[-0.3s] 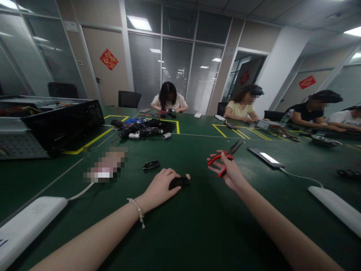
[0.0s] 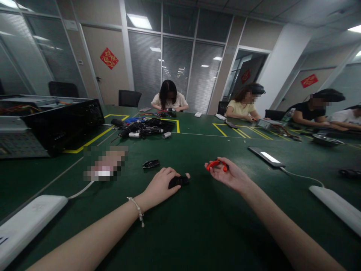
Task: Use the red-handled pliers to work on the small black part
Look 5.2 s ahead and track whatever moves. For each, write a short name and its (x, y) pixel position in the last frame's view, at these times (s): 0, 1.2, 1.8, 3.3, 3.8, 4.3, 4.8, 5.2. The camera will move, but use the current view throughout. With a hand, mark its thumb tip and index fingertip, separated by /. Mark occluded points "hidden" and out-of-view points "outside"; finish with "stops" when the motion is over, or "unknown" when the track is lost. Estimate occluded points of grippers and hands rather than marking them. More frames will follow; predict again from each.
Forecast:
red-handled pliers: (218, 165) (219, 158) (199, 175) (219, 160) (221, 161) (200, 175) (195, 180) (194, 181)
right hand: (217, 158)/(212, 162) (215, 157)/(209, 155) (207, 175)/(200, 168) (217, 155)/(211, 155) (218, 159)/(215, 156) (209, 175)/(202, 168) (204, 177)/(196, 173) (203, 179)/(195, 174)

